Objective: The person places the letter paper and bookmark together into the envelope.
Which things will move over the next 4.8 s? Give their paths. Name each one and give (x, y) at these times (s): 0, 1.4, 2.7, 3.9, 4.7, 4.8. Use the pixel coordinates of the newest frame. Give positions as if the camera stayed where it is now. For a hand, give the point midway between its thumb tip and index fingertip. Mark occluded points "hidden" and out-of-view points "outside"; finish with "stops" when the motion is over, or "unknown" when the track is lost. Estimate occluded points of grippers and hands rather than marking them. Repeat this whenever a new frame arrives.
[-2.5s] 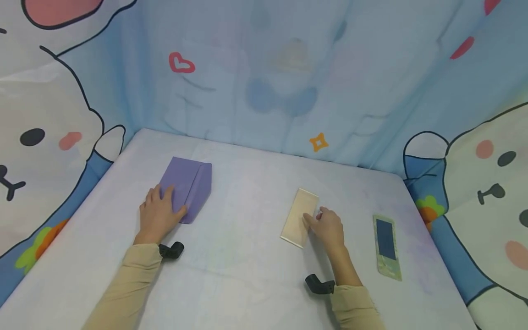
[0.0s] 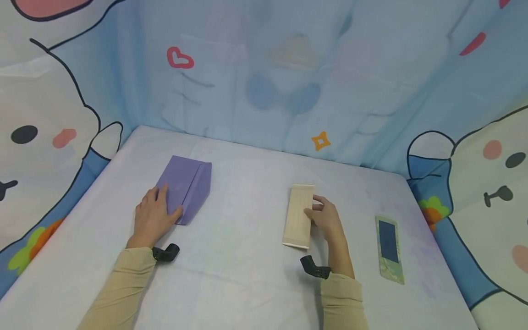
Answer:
folded cream letter paper: (299, 216) (277, 211) (256, 210) (242, 207) (226, 202) (225, 200)
right hand: (323, 201) (303, 197) (282, 195) (269, 186) (254, 181) (252, 180)

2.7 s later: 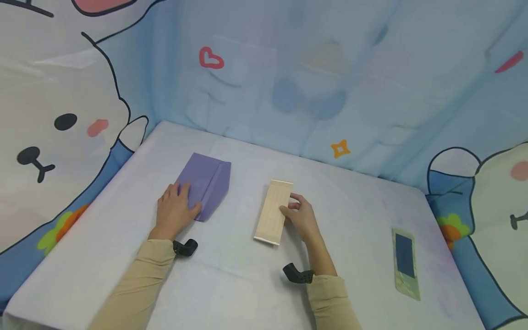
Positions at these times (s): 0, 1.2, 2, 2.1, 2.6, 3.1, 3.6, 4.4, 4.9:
folded cream letter paper: (273, 213) (259, 208) (244, 202) (243, 200) (232, 194) (227, 193) (223, 193) (221, 193) (216, 191)
right hand: (299, 199) (286, 190) (272, 183) (270, 182) (261, 176) (256, 175) (244, 182) (231, 200) (225, 198)

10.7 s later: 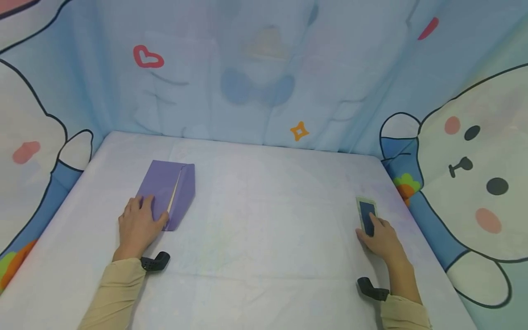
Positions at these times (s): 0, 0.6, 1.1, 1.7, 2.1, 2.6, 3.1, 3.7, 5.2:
green and navy bookmark: (369, 222) (371, 221) (372, 222) (372, 225) (368, 223) (363, 219) (356, 215) (348, 211) (320, 196)
right hand: (376, 221) (380, 219) (383, 216) (385, 215) (385, 212) (382, 209) (376, 204) (367, 199) (340, 185)

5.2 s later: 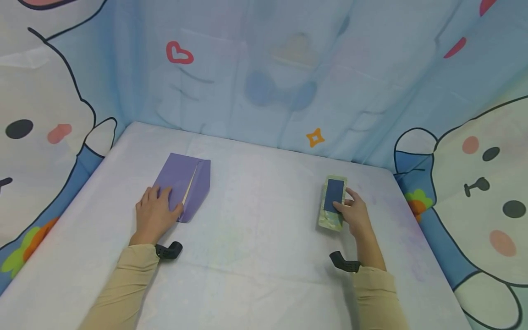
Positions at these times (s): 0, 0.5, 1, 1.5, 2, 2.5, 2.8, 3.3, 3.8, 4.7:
green and navy bookmark: (332, 203) (319, 198) (307, 195) (291, 187) (274, 183) (255, 183) (243, 184) (225, 184) (211, 185) (198, 190)
right hand: (353, 194) (340, 189) (328, 185) (312, 177) (295, 173) (276, 172) (265, 172) (246, 170) (232, 172) (212, 194)

